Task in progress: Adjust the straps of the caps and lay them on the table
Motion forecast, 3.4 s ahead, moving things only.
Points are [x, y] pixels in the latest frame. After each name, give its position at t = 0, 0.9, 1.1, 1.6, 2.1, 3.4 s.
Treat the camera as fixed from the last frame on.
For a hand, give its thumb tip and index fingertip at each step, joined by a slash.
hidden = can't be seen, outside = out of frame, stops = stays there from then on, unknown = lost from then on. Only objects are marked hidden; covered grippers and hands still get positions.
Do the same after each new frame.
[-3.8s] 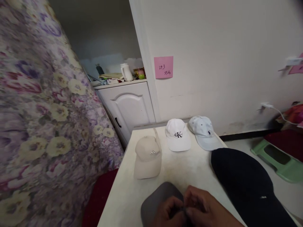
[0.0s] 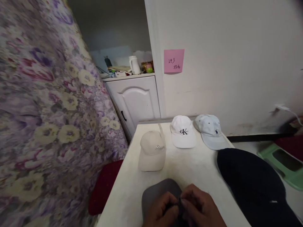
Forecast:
right hand: [178, 200]/[182, 205] [180, 203]/[178, 203] [180, 201]/[180, 202] [182, 204]/[183, 203] [187, 202]/[183, 206] [182, 204]/[183, 205]

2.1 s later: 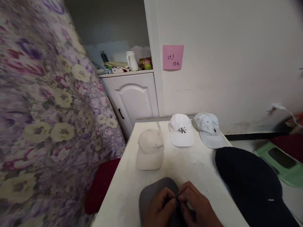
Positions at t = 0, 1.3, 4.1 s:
left hand: [176, 199]/[175, 205] [177, 205]/[176, 212] unknown
right hand: [185, 201]/[181, 206] [180, 204]/[182, 205] [181, 220]/[179, 221]

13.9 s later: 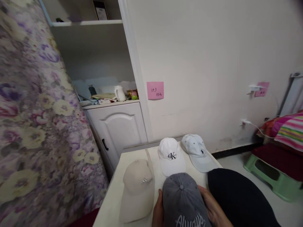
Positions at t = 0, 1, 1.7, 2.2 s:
gray cap with Always lettering: [184, 206] [189, 221] [192, 224] [192, 222]
left hand: [164, 189]/[174, 189] [166, 226]/[163, 218] outside/[168, 218] [165, 206]/[165, 197]
right hand: [191, 188]/[189, 187] [211, 211]/[206, 202] [218, 225]/[210, 217] outside/[210, 216]

